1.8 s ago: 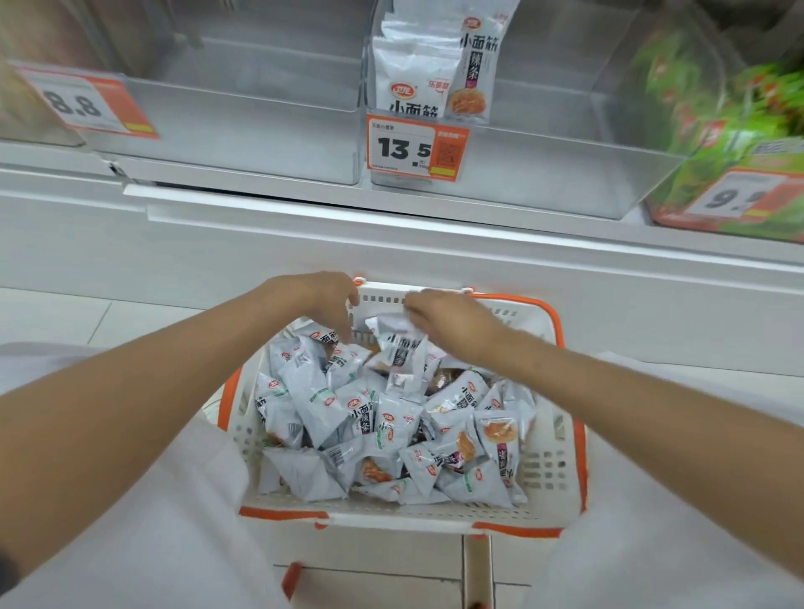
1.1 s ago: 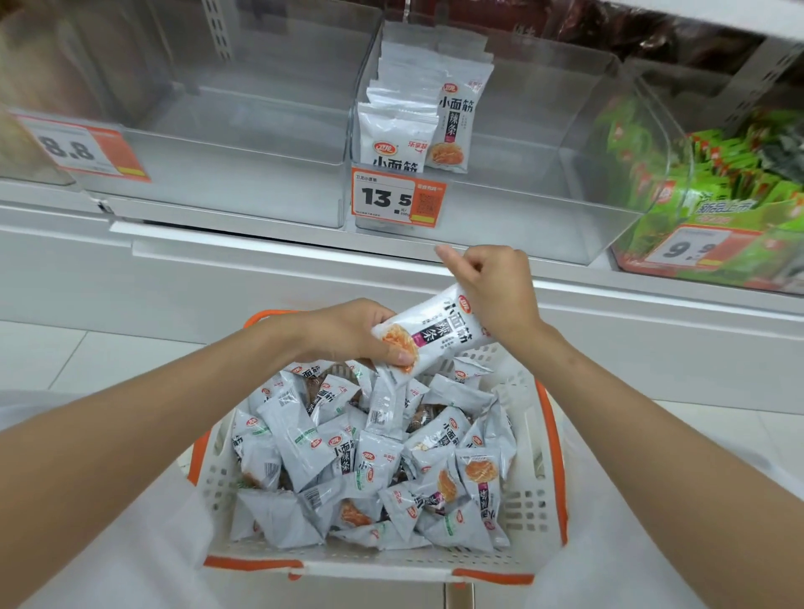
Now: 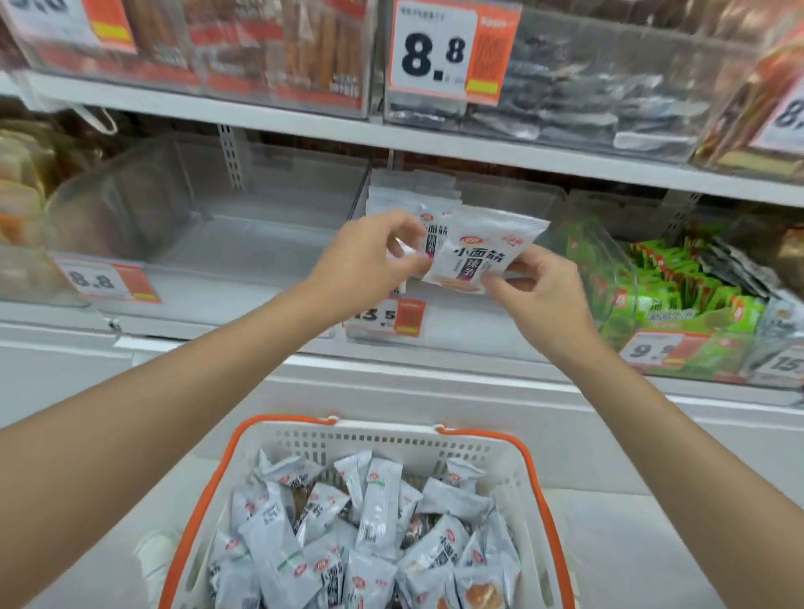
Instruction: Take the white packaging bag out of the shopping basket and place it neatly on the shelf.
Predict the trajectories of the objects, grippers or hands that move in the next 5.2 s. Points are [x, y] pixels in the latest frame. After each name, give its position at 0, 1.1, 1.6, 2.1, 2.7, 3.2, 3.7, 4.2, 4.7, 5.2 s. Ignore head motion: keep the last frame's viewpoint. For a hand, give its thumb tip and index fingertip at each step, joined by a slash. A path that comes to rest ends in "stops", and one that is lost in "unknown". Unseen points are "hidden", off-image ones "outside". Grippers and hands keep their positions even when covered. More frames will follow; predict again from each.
white snack packet: [480, 251] [434, 245] stops
white snack packet: outside outside outside outside outside [350, 423] [406, 432] [402, 394] [428, 357] [481, 231]
left hand: [427, 255]/[428, 236] [418, 201]/[422, 215] [426, 339]/[416, 342] [347, 456]/[351, 461] [354, 483]/[359, 479] [384, 417]/[364, 448] [432, 475]/[403, 451] [416, 442]/[394, 403] [413, 368]/[419, 366] [434, 227]/[427, 220]
right hand: [482, 276]/[477, 258] [420, 276]/[445, 274] [430, 362]/[420, 357] [464, 569]/[454, 555] [436, 607]/[428, 601] [368, 457]/[365, 442] [418, 361]/[446, 409] [432, 343]/[424, 364] [452, 348]/[444, 350] [489, 254]/[490, 234]

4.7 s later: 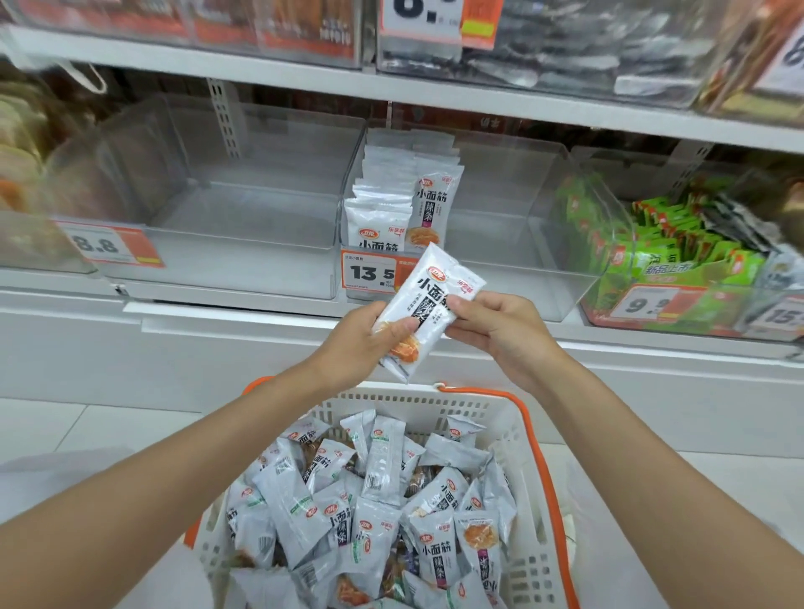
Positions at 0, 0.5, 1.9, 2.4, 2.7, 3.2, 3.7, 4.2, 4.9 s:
white snack packet: [425, 310] [477, 187] [431, 215] stops
white snack packet: hidden hidden hidden hidden hidden [404, 465] [368, 421] [386, 400] [398, 371]
left hand: [411, 323]/[417, 321] [430, 183]/[423, 177] [432, 163]/[422, 177] [371, 402]/[362, 412] [330, 428]/[326, 434] [324, 439]/[325, 446] [384, 385]/[388, 435] [393, 440]/[410, 425] [394, 423]/[398, 412]
right hand: [449, 304]/[442, 306] [485, 210]/[486, 189] [461, 213]/[454, 202] [434, 420]/[424, 419] [427, 474]/[430, 476] [371, 487]/[380, 491] [380, 427]/[388, 439] [406, 350]/[397, 364] [434, 329]/[431, 339]

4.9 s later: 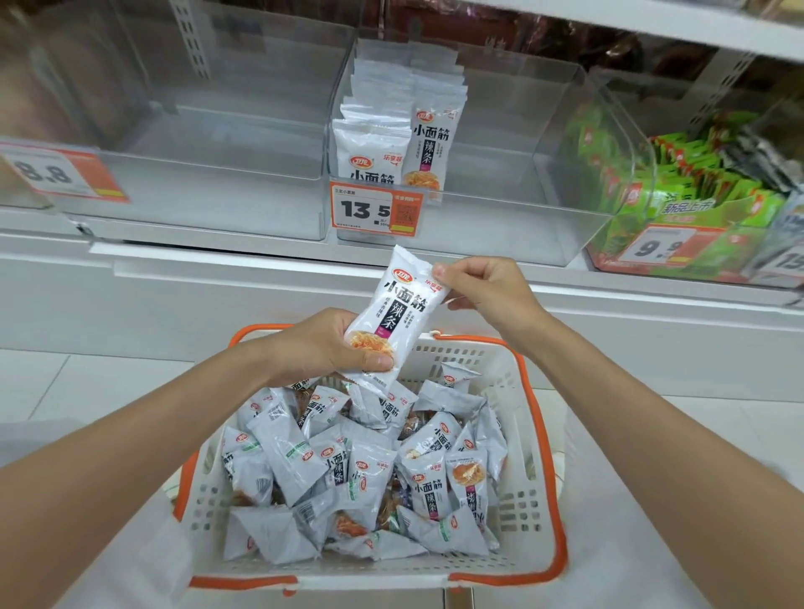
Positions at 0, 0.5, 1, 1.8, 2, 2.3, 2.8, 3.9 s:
white snack packet: [394, 316] [401, 286] [494, 93] [433, 150] [433, 152] [430, 148] [432, 136] [432, 136]
white snack packet: [427, 487] [427, 487] [427, 487] [427, 487] [427, 487] [427, 487] [427, 487] [399, 392]
left hand: [391, 369]/[394, 358] [399, 340]/[396, 325] [391, 87]/[401, 81] [427, 97]/[426, 88] [419, 93]/[421, 89] [414, 93]/[418, 87] [405, 222]/[398, 221] [371, 396]/[365, 347]
right hand: [433, 271]/[430, 283] [421, 263]/[411, 275] [494, 84]/[494, 79] [423, 186]/[430, 176] [423, 189]/[429, 178] [436, 197]/[454, 185] [439, 248]/[425, 240] [411, 377]/[426, 368]

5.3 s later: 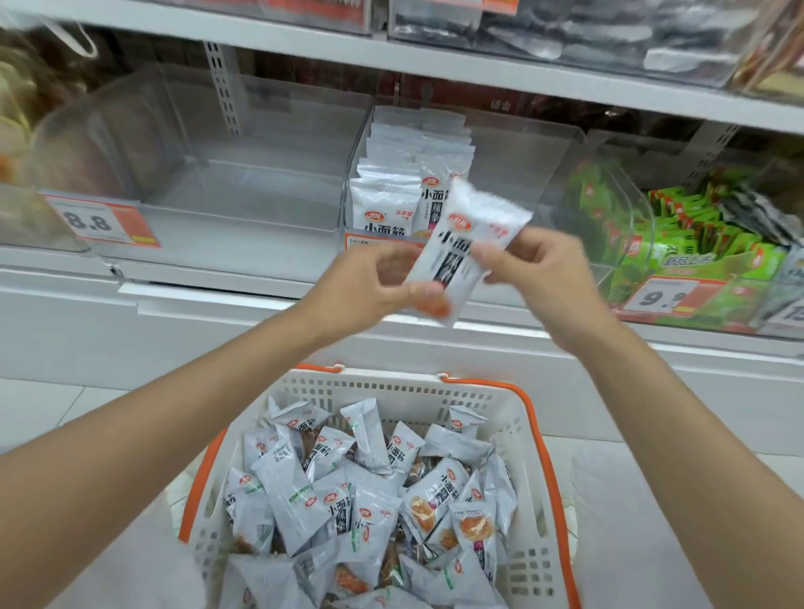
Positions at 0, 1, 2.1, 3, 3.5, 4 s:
white snack packet: [462, 249] [444, 211] [442, 220] stops
white snack packet: hidden hidden hidden [408, 475] [403, 372] [414, 384]
left hand: [443, 294]/[443, 266] [438, 171]/[438, 168] [401, 346]/[403, 355] [368, 480]/[381, 429] [410, 402]/[412, 400] [404, 407]/[405, 412]
right hand: [473, 254]/[472, 241] [441, 229]/[447, 223] [433, 368]/[425, 367] [424, 450]/[417, 458] [427, 346]/[422, 359] [445, 344]/[436, 355]

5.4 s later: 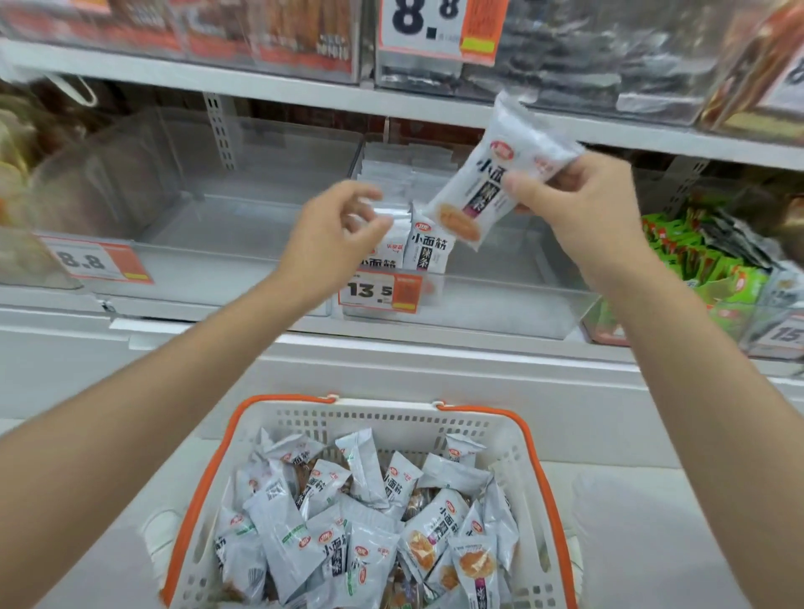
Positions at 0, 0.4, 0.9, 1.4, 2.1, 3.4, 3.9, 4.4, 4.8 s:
white snack packet: [500, 173] [436, 255] [434, 257] [440, 266] [440, 266] [440, 266] [440, 266] [440, 266] hidden
white snack packet: [477, 575] [477, 575] [477, 575] [477, 575] [456, 570] [410, 409] [406, 382] [505, 205] [449, 269]
left hand: [387, 218]/[386, 198] [413, 200]/[421, 203] [417, 199]/[405, 220] [407, 341]/[416, 342] [361, 485]/[367, 482] [413, 466]/[405, 453] [407, 430]/[402, 423] [409, 265]/[402, 236] [442, 223]/[450, 205]
right hand: [505, 186]/[505, 170] [437, 259]/[435, 251] [455, 274]/[442, 271] [460, 352]/[439, 343] [454, 551]/[460, 545] [422, 349]/[413, 374] [419, 378]/[416, 373] [513, 201]/[521, 204] [454, 260]/[480, 230]

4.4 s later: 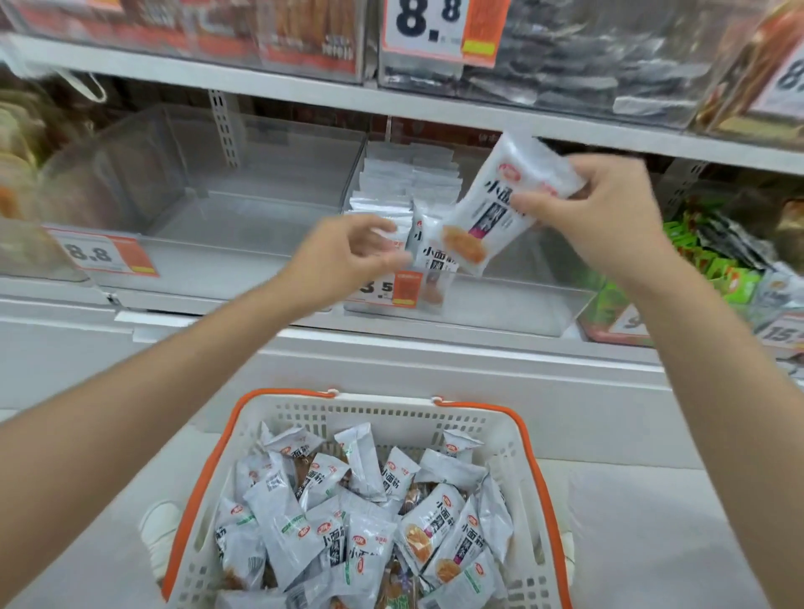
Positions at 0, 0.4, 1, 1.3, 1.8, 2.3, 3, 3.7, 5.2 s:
white snack packet: [502, 203] [448, 266] [435, 263] [433, 265] [437, 263] [437, 263] [437, 263] [437, 263] hidden
white snack packet: [430, 524] [430, 524] [430, 524] [430, 524] [430, 524] [418, 536] [397, 481] [399, 384] [436, 265]
left hand: [409, 260]/[403, 232] [442, 221]/[450, 203] [430, 219]/[435, 213] [428, 217]/[431, 214] [414, 303]/[418, 293] [346, 445]/[354, 437] [374, 494]/[378, 444] [367, 430]/[370, 425] [429, 252]/[425, 230]
right hand: [511, 199]/[518, 202] [453, 257]/[479, 228] [447, 265]/[442, 269] [465, 257]/[456, 243] [438, 330]/[429, 311] [425, 519]/[410, 503] [406, 475]/[413, 489] [443, 395]/[434, 385] [444, 261]/[451, 247]

